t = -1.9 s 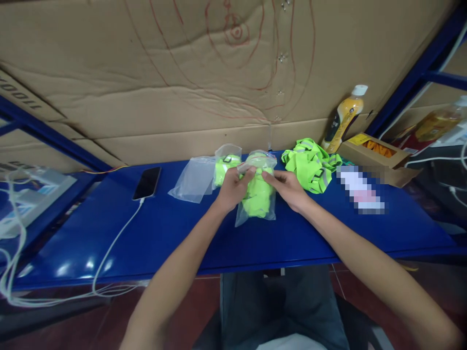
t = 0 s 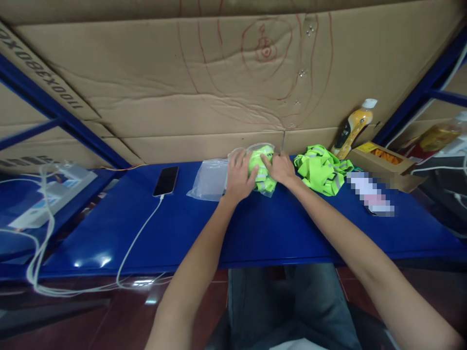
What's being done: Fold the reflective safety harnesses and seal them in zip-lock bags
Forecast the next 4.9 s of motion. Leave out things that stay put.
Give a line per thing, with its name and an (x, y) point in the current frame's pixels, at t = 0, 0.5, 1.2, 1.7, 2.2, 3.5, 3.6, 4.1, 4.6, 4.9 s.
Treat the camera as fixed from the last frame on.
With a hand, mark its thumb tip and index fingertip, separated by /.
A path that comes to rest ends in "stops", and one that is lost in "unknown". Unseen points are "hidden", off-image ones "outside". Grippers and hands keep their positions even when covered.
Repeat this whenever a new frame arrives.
zip-lock bag with neon green harness inside: (262, 168) (268, 169) (276, 161) (284, 152) stops
neon green reflective harness with black buckle: (319, 168) (320, 165) (312, 127) (297, 153) (315, 114) (284, 100) (291, 103) (308, 122) (298, 113) (307, 115)
left hand: (258, 166)/(254, 155) (265, 170)/(260, 155) (292, 145)/(296, 152) (280, 162)/(274, 150) (263, 134)/(260, 130) (264, 108)/(252, 99) (273, 116)/(262, 102) (302, 143)/(309, 120) (270, 117)/(263, 112) (290, 134)/(286, 124)
right hand: (261, 155)/(270, 159) (306, 180)/(314, 160) (320, 139)/(304, 135) (306, 168)/(310, 147) (321, 132)/(314, 105) (308, 123)/(314, 126) (310, 122)/(310, 111) (294, 140)/(296, 138) (313, 117)/(316, 125) (298, 134)/(300, 129)

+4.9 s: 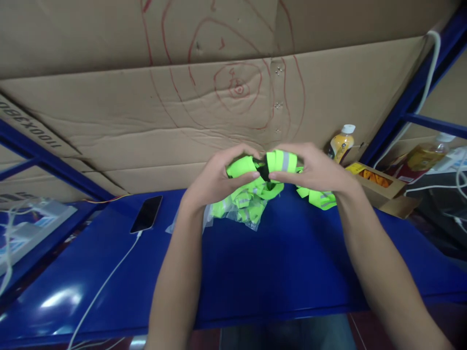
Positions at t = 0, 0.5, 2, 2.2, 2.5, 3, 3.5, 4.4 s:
neon green reflective harness with black buckle: (264, 168) (250, 167) (284, 178) (284, 178) (289, 172) (289, 182) (284, 185) (288, 201)
left hand: (261, 174)/(258, 163) (233, 157)/(230, 158) (267, 182)/(260, 152) (273, 170)/(271, 161) (275, 161)/(266, 164) (278, 174)/(279, 162) (268, 178)/(269, 170) (238, 158)/(229, 158)
right hand: (270, 175)/(273, 166) (286, 166)/(279, 155) (287, 148)/(298, 157) (292, 138)/(299, 154) (293, 132)/(301, 150) (275, 149)/(290, 165) (271, 165)/(275, 160) (339, 125)/(322, 121)

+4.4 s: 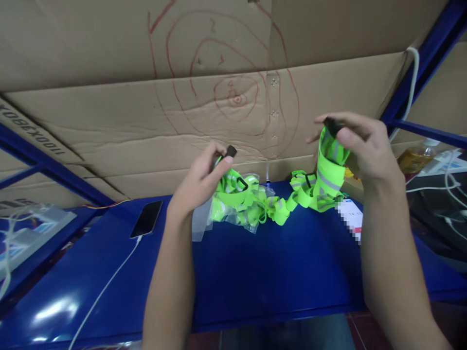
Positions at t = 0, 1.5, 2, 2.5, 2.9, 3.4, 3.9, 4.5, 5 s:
neon green reflective harness with black buckle: (283, 202) hidden (256, 242) (259, 239) (275, 252) (276, 241) (276, 240) (275, 235) (270, 231)

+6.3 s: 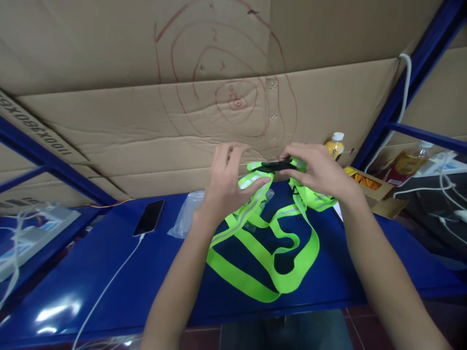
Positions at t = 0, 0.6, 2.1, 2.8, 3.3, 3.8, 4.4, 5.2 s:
neon green reflective harness with black buckle: (271, 222) (272, 220) (266, 214) (260, 212) (262, 203) (266, 206) (256, 195) (258, 187)
left hand: (268, 179)/(254, 162) (265, 181)/(266, 187) (265, 186)/(262, 174) (262, 189)/(256, 185) (259, 180)/(254, 168) (272, 197)/(268, 176) (257, 184)/(250, 169) (257, 180)/(249, 161)
right hand: (279, 174)/(283, 168) (274, 180)/(275, 174) (276, 182)/(273, 188) (267, 194)/(264, 189) (274, 183)/(245, 162) (269, 201)/(279, 197) (259, 195)/(245, 163) (257, 183)/(256, 162)

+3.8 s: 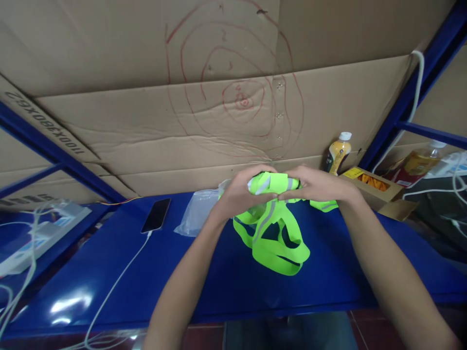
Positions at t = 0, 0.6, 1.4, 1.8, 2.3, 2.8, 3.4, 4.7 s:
neon green reflective harness with black buckle: (271, 206) (262, 194) (264, 187) (268, 192) (259, 186) (277, 190) (278, 184) (244, 162)
left hand: (278, 196)/(274, 176) (263, 183)/(256, 168) (263, 179)/(255, 161) (269, 184)/(263, 176) (267, 191)/(257, 182) (277, 184)/(272, 175) (272, 175)/(268, 166) (251, 152)/(239, 150)
right hand: (275, 200)/(285, 197) (264, 195)/(251, 163) (263, 183)/(262, 162) (268, 191)/(272, 193) (269, 197)/(252, 165) (274, 204)/(281, 200) (272, 194)/(280, 192) (240, 185)/(242, 182)

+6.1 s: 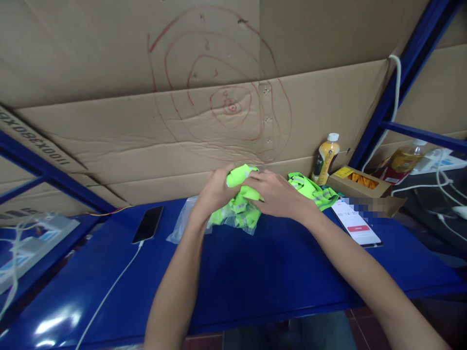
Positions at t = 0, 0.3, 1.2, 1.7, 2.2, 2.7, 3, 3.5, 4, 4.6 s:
neon green reflective harness with black buckle: (242, 181) (247, 194) (247, 191) (254, 178) (249, 176) (224, 170) (235, 173) (259, 187) (263, 203) (257, 212)
left hand: (242, 185)/(237, 182) (255, 196)/(254, 191) (246, 182)/(249, 185) (247, 160)/(252, 172) (262, 171)/(245, 163) (216, 159)/(208, 158) (232, 165)/(226, 161) (266, 187)/(273, 175) (275, 200)/(271, 193) (267, 210)/(261, 191)
right hand: (247, 196)/(243, 191) (240, 186)/(244, 185) (248, 172)/(255, 181) (262, 159)/(267, 169) (261, 165)/(261, 176) (244, 167)/(244, 178) (249, 171)/(244, 177) (257, 161)/(257, 174) (263, 181)/(263, 190) (261, 202)/(260, 204)

